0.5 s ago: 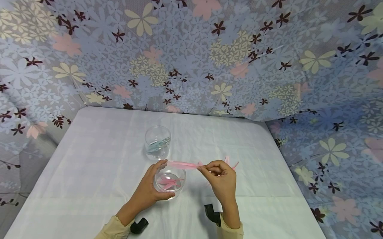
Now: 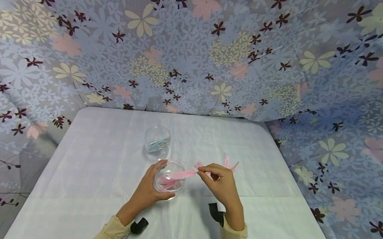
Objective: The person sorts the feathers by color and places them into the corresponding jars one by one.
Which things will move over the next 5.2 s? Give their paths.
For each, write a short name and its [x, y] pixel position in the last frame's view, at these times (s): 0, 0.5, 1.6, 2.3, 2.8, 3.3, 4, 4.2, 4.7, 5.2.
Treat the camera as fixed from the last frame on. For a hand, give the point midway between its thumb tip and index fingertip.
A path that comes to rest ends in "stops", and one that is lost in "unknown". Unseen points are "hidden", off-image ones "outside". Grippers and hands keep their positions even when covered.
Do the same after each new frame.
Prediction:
pink feather: [183, 175] [169, 182] hidden hidden hidden hidden hidden hidden hidden hidden
pink feather: [233, 169] [233, 169] [233, 169] [233, 169] [230, 169] [231, 170] [189, 164] [180, 168] [169, 178] [166, 180]
right hand: [202, 171] [180, 176] [214, 157] [245, 165] [244, 164] [245, 155] [212, 151] [200, 155] [177, 167] [174, 172]

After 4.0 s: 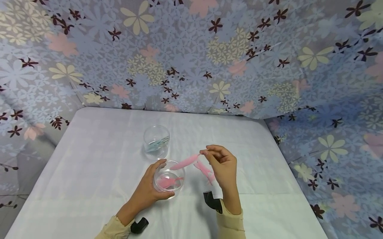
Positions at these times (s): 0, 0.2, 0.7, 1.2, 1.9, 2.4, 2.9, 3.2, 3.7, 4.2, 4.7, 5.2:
pink feather: [185, 163] [177, 167] [167, 178] [165, 180] [165, 179] hidden hidden hidden hidden hidden hidden hidden
pink feather: [225, 164] [225, 164] [225, 164] [225, 164] [225, 164] [225, 164] [224, 163] [224, 162] [218, 147] [184, 171] [168, 176] [163, 178]
right hand: [211, 150] [199, 154] [176, 166] [172, 171] [174, 169] [230, 169] [232, 173] [234, 171] [233, 154] [202, 169] [179, 173] [169, 173]

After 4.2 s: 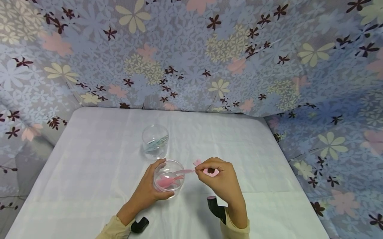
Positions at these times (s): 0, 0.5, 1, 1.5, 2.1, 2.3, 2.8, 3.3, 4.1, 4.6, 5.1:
pink feather: [183, 172] [167, 177] [162, 178] [163, 180] hidden hidden hidden hidden hidden hidden hidden
pink feather: [202, 169] [202, 169] [202, 169] [202, 169] [202, 169] [202, 169] [202, 169] [202, 172] [207, 172] [205, 159] [194, 158]
right hand: [201, 169] [178, 174] [169, 173] [168, 174] [219, 176] [219, 179] [217, 182] [218, 184] [224, 172] [225, 162] [217, 155]

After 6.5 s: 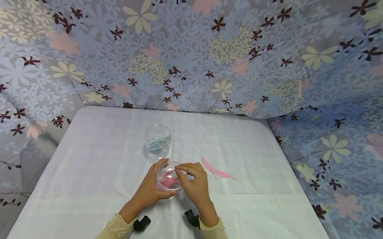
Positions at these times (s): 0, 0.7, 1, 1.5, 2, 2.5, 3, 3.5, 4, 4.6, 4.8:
pink feather: [221, 174] [221, 174] [221, 174] [219, 169] [217, 154] [211, 150] [184, 160] [168, 169] [165, 175] [164, 177] [164, 178]
right hand: [181, 168] [231, 160] [239, 174] [237, 177] [233, 165] [235, 155] [208, 158] [189, 163] [177, 168] stops

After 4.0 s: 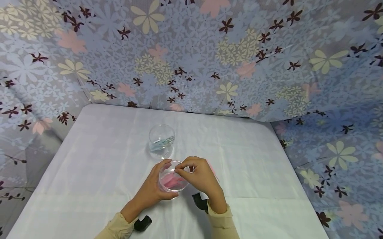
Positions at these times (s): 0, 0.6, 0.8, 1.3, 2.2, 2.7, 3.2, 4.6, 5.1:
pink feather: [212, 170] [212, 170] [212, 170] [212, 170] [209, 168] [204, 163] [203, 160] [166, 180] hidden
right hand: [180, 170] [179, 172] [178, 172] [221, 167] [223, 179] [218, 171] [218, 162] [176, 176] unknown

